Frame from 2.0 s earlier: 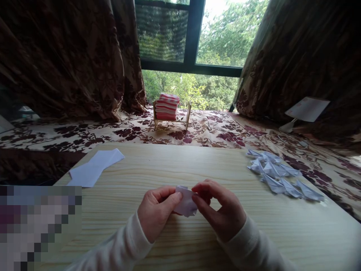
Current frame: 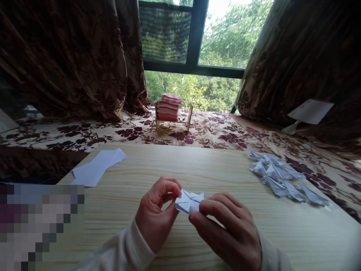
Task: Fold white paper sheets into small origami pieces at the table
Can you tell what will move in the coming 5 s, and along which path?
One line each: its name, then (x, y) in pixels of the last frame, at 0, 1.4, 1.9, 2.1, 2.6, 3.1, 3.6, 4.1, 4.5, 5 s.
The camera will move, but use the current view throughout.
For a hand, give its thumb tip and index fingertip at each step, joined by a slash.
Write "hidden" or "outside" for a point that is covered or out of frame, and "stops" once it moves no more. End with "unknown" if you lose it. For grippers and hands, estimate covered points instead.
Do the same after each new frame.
partly folded white origami paper: (189, 202) (187, 197) (185, 197) (182, 202) (182, 200) (181, 201) (182, 202) (180, 201) (180, 201) (178, 198)
left hand: (185, 199)/(181, 199) (189, 195)/(194, 203) (186, 191)/(191, 204) (190, 194)/(191, 206) (189, 203)/(191, 210) (189, 204)/(191, 214) (190, 205)/(188, 217) (189, 206)/(188, 217) (191, 197)/(188, 215) (186, 196)/(186, 208)
right hand: (198, 220)/(191, 219) (198, 200)/(199, 186) (200, 201)/(195, 201) (199, 204)/(192, 204) (198, 203)/(194, 202) (197, 205)/(192, 207) (198, 205)/(192, 207) (196, 208)/(192, 215) (194, 208)/(189, 209) (199, 196)/(194, 202)

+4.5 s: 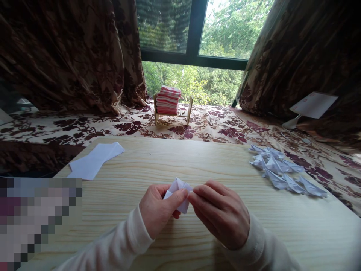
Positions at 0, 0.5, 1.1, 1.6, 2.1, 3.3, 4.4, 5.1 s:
partly folded white origami paper: (178, 193) (177, 190) (179, 191) (179, 189) (174, 201) (163, 230) (175, 253) (180, 257)
left hand: (189, 189)/(186, 206) (185, 188)/(184, 200) (187, 190)/(187, 201) (187, 190)/(188, 193) (185, 204)/(185, 205) (180, 241)/(174, 229) (186, 255)/(185, 253) (189, 258)/(188, 261)
right hand: (193, 200)/(187, 201) (198, 188)/(193, 194) (190, 190)/(192, 197) (189, 189)/(190, 197) (188, 199)/(187, 203) (199, 229)/(190, 225) (205, 258)/(184, 246) (200, 256)/(193, 254)

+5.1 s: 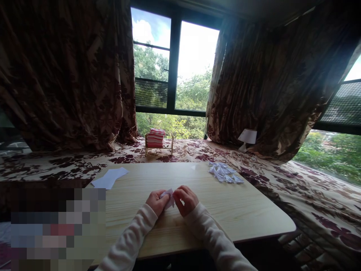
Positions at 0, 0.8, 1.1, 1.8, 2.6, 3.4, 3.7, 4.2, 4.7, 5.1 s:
partly folded white origami paper: (168, 198) (168, 197) (168, 197) (172, 200) (169, 194) (172, 202) (175, 199) (169, 191) stops
left hand: (171, 194)/(172, 200) (173, 196)/(171, 203) (174, 195)/(173, 202) (175, 198)/(174, 207) (173, 192)/(173, 193) (178, 201)/(176, 208) (178, 198)/(176, 205) (172, 190)/(172, 188) (171, 190)/(170, 189) (172, 191)/(171, 196)
right hand: (176, 195)/(174, 198) (175, 195)/(175, 197) (175, 195)/(175, 197) (176, 193)/(178, 200) (177, 191)/(176, 195) (173, 196)/(173, 198) (179, 186)/(176, 195) (176, 191)/(176, 194) (173, 193)/(175, 192) (174, 194)/(175, 194)

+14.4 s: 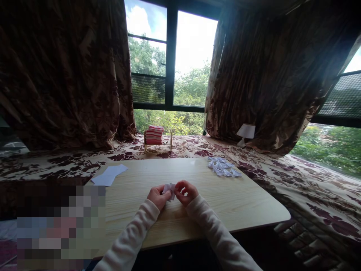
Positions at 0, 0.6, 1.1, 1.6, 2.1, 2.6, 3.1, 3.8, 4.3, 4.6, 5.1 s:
partly folded white origami paper: (170, 191) (170, 191) (168, 191) (169, 191) (168, 192) (169, 190) (169, 190) (172, 192) (171, 191) (175, 193) (175, 196)
right hand: (175, 191)/(176, 189) (176, 190)/(173, 189) (175, 188)/(172, 190) (176, 188)/(172, 190) (175, 188)/(171, 190) (176, 184)/(174, 187) (174, 187)/(174, 189) (177, 184)/(177, 192) (176, 185)/(176, 190) (177, 184)/(180, 193) (176, 186)/(175, 189)

